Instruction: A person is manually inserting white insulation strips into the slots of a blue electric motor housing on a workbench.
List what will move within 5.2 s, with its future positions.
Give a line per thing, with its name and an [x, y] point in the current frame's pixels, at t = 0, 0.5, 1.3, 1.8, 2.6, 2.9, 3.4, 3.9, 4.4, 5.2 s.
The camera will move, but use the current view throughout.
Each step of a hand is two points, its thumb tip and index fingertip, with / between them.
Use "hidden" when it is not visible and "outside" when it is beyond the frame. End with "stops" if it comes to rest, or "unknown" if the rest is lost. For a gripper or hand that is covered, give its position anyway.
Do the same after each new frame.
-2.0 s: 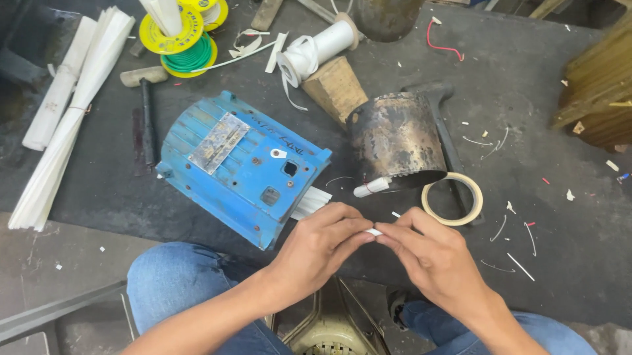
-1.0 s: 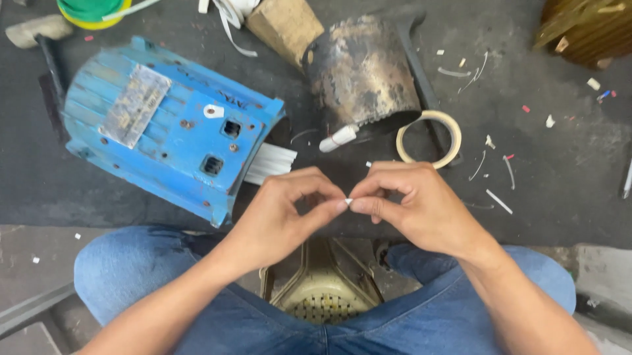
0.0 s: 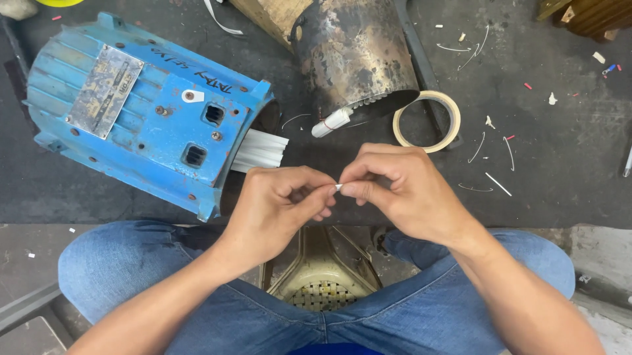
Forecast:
left hand: [333, 192]/[339, 197] [342, 197]/[345, 199] [336, 202]/[343, 201] [334, 195]/[335, 205] [340, 199]/[348, 188] [338, 197]/[345, 197] [336, 194]/[342, 204] [338, 192]/[344, 189] stops
right hand: [340, 187]/[342, 193] [348, 200]/[342, 194] [350, 202]/[340, 195] [353, 197]/[347, 191] [355, 187]/[353, 185] [350, 190]/[347, 190] [345, 187]/[348, 190] [352, 174]/[354, 184] [345, 189]/[345, 187] [352, 184]/[348, 183]

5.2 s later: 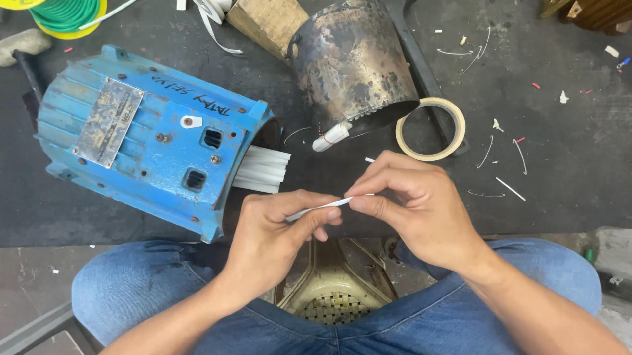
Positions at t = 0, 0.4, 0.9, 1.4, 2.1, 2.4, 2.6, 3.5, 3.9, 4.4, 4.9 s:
white insulation strip: [332, 205] [343, 202] [343, 204] [336, 203] [334, 202] [338, 201] [335, 201] [340, 207] [343, 203] [344, 208] [340, 214]
left hand: [336, 211]/[344, 208] [340, 207]/[358, 222] [335, 212]/[341, 188] [332, 212]/[335, 190] [333, 214]/[334, 191] [328, 206]/[331, 195] [329, 206]/[330, 191] [331, 208]/[330, 198] [326, 205]/[326, 197] [325, 211]/[333, 194] [326, 221]/[332, 207]
right hand: [351, 199]/[347, 199] [349, 210]/[339, 194] [346, 215]/[336, 194] [347, 203]/[340, 195] [342, 206]/[343, 189] [340, 205]/[343, 191] [336, 203]/[343, 194] [350, 209]/[351, 201] stops

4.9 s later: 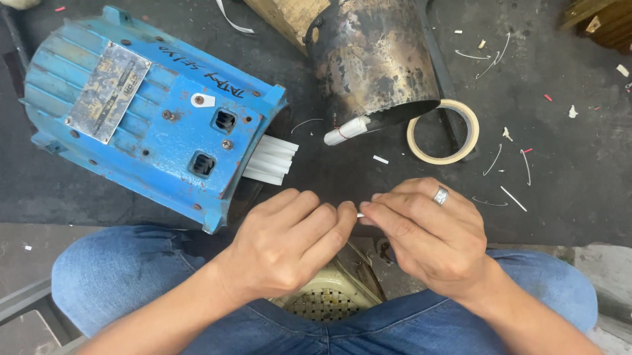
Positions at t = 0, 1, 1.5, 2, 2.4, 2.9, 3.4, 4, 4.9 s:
white insulation strip: [359, 215] [366, 209] [363, 210] [360, 209] [361, 212] [369, 195] [366, 191] [366, 198] [273, 163]
left hand: [346, 222]/[351, 206] [351, 213]/[350, 200] [348, 208]/[354, 193] [347, 206]/[349, 195] [351, 208]/[350, 199] [349, 200]/[349, 183] [340, 194]/[335, 187] [347, 199]/[339, 194] [119, 98]/[118, 81]
right hand: [368, 210]/[367, 203] [365, 215]/[368, 202] [370, 208]/[373, 198] [370, 216]/[370, 197] [363, 215]/[364, 203] [378, 200]/[381, 184] [393, 190]/[394, 180] [386, 197]/[388, 187] [267, 168]/[275, 148]

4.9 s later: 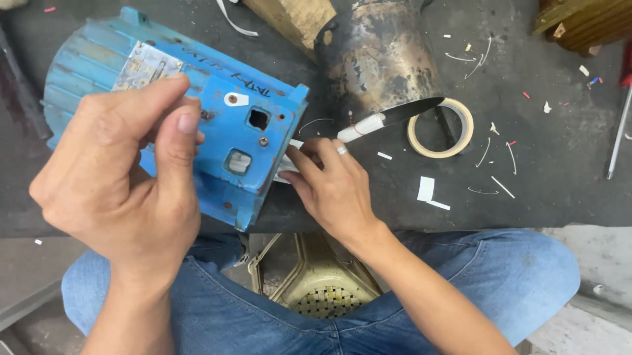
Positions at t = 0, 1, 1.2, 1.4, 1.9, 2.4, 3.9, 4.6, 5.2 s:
left hand: [180, 100]/[177, 83] [169, 82]/[177, 70] [165, 82]/[175, 72] [179, 84]/[188, 71] [179, 79]/[187, 67] [174, 78]/[181, 67] [159, 83]/[157, 68] stops
right hand: [284, 169]/[293, 149] [270, 186]/[280, 150] [309, 182]/[320, 146] [314, 174]/[314, 172] [298, 180]/[303, 152] [274, 194]/[291, 146] [285, 175]/[289, 158] [260, 176]/[248, 166] [334, 176]/[334, 158]

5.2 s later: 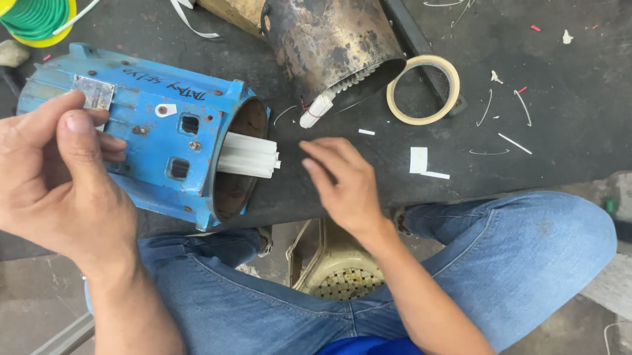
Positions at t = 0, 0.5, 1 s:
left hand: [65, 112]/[73, 98] [44, 112]/[80, 97] [44, 112]/[81, 103]
right hand: [305, 163]/[301, 145] [293, 173]/[291, 169] [288, 171]/[292, 132]

